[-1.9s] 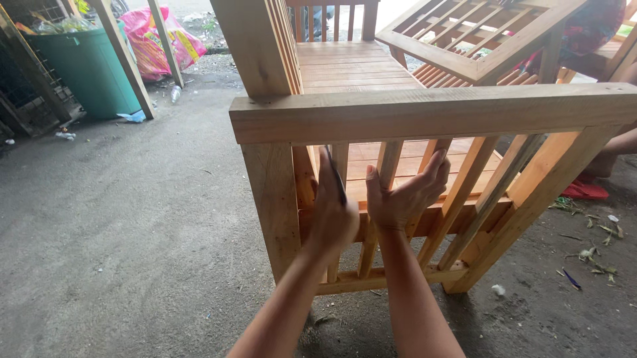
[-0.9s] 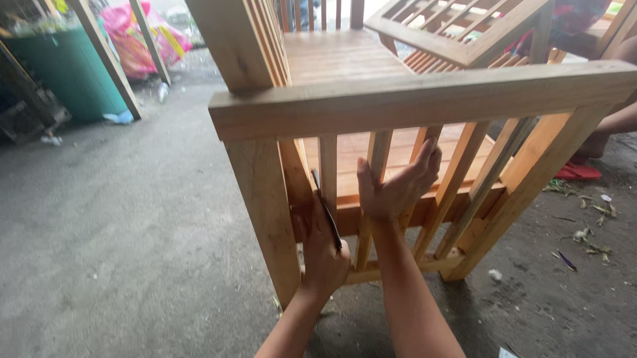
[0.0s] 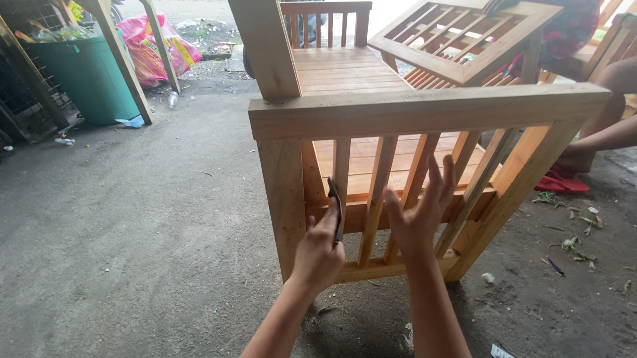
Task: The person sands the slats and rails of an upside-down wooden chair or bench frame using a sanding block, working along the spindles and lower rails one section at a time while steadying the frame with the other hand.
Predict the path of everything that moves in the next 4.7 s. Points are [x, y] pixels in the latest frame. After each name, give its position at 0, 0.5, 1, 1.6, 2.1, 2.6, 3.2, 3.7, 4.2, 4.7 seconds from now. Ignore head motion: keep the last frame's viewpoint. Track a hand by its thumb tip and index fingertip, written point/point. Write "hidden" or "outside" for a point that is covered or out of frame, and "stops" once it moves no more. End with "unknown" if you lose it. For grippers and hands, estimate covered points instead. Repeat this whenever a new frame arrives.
dark folded sandpaper: [337, 209] [359, 200] [345, 193] [353, 163] [347, 193] [352, 161] [348, 197] [340, 202] [359, 177] [361, 185]
left hand: [328, 241]/[329, 204] [336, 207]/[347, 209] [315, 184]/[260, 157] [316, 194]/[266, 167] stops
right hand: [384, 187]/[431, 153] [344, 210]/[371, 173] [345, 182]/[354, 182] [351, 169]/[374, 155] [350, 176]/[374, 159] [352, 165]/[380, 149] [368, 173]/[358, 172] [356, 175]/[360, 162] [376, 164]/[361, 165] [383, 158]/[368, 158]

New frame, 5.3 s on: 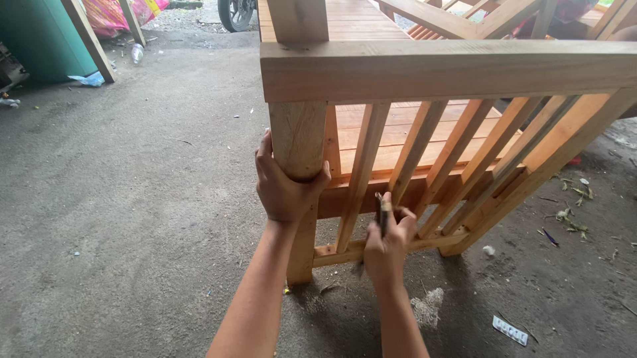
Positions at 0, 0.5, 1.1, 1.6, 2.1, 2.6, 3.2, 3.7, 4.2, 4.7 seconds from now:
dark folded sandpaper: [380, 221] [359, 223] [370, 200] [366, 211] [355, 226] [370, 225] [369, 209] [352, 229] [356, 228] [367, 209]
right hand: [374, 225]/[389, 200] [357, 217]/[360, 206] [364, 212]/[361, 209] [362, 220]/[361, 214] [356, 220]/[363, 205] [364, 229]/[362, 219] [358, 227]/[355, 218] [351, 231]/[363, 211] [355, 234]/[362, 211] [361, 223]/[367, 201]

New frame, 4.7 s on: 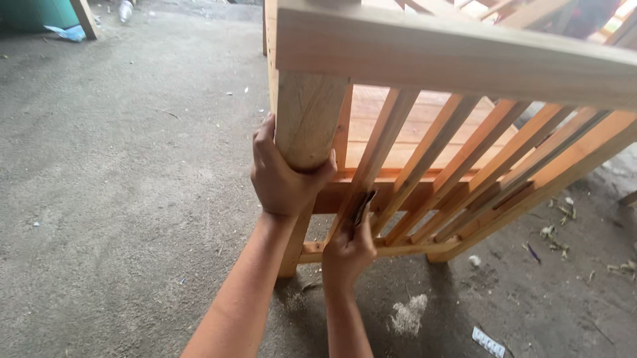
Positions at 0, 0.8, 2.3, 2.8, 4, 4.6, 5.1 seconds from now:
dark folded sandpaper: [363, 209] [348, 226] [356, 233] [349, 237] [356, 249] [347, 256] [351, 253]
left hand: [328, 152]/[272, 116] [327, 149]/[275, 115] [328, 157]/[275, 123] [315, 209]/[275, 196] [309, 214]/[269, 200] [309, 218]/[267, 203] [309, 220]/[267, 206]
right hand: [355, 223]/[365, 200] [346, 233]/[357, 209] [346, 235]/[347, 235] [343, 239]/[345, 233] [345, 243]/[343, 237] [335, 256]/[336, 249] [335, 253]/[335, 249]

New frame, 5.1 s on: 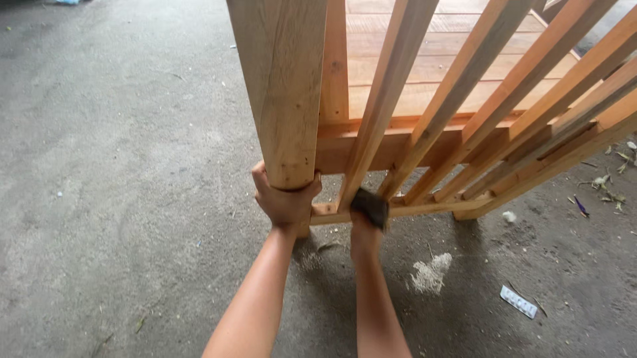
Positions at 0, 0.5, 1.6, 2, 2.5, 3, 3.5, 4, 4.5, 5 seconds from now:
dark folded sandpaper: [370, 208] [384, 208] [338, 182] [345, 177] [342, 181] [345, 185] [339, 181] [340, 199] [336, 191] [334, 183]
left hand: [320, 175]/[274, 162] [357, 236]/[333, 199] [351, 204]/[334, 182] [356, 194]/[340, 159] [354, 192]/[338, 161] [347, 192]/[338, 166] [341, 184]/[337, 161] [360, 215]/[330, 174] [339, 207]/[331, 174] [341, 184]/[345, 175]
right hand: [353, 208]/[353, 204] [378, 227]/[379, 207] [389, 174]/[403, 155] [372, 169]/[385, 153] [374, 170]/[390, 154] [374, 170]/[391, 159] [373, 172]/[389, 159] [373, 171]/[389, 157] stops

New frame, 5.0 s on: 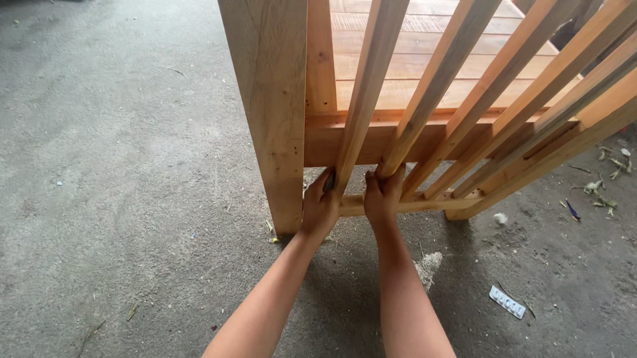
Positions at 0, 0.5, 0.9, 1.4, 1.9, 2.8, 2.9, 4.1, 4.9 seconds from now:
dark folded sandpaper: [329, 183] [335, 182] [332, 192] [330, 198] [329, 194] [369, 224] [367, 218] [349, 193] [351, 208]
left hand: [336, 184]/[341, 176] [335, 185]/[343, 177] [335, 179]/[338, 165] [343, 212]/[326, 181] [332, 203]/[324, 176] [361, 282]/[370, 241] [351, 271]/[360, 239] [347, 197]/[341, 178] [349, 199]/[343, 178]
right hand: [370, 174]/[387, 157] [371, 173]/[387, 155] [369, 177]/[387, 158] [369, 174]/[384, 158] [365, 174]/[381, 157] [362, 236]/[367, 214] [363, 229]/[369, 208] [347, 231]/[343, 204] [349, 230]/[343, 198]

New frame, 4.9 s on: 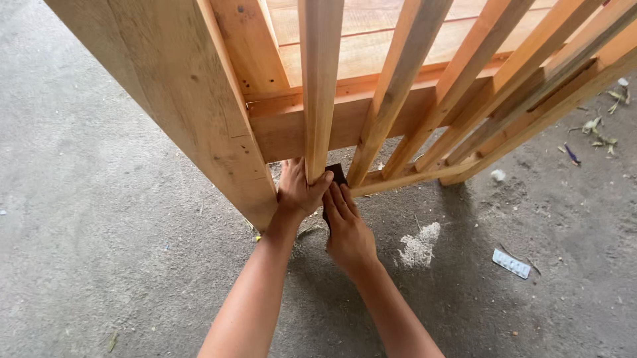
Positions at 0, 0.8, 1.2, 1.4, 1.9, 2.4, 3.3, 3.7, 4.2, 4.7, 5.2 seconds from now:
dark folded sandpaper: [334, 183] [334, 165] [332, 178] [331, 166] [337, 193] [334, 168] [335, 158] [332, 165] stops
left hand: [331, 174]/[321, 151] [331, 172]/[319, 150] [330, 173]/[317, 143] [329, 172]/[315, 148] [333, 170]/[319, 145] [332, 164]/[321, 140] [335, 165]/[323, 140] [332, 161]/[322, 143] [333, 165]/[319, 139] stops
right hand: [335, 207]/[324, 173] [334, 210]/[322, 178] [331, 205]/[323, 173] [329, 206]/[322, 177] [352, 233]/[334, 195] [336, 205]/[330, 175] [335, 201]/[329, 186] [333, 193]/[325, 175] [332, 194]/[326, 171] [332, 195]/[324, 171] [334, 198]/[323, 181]

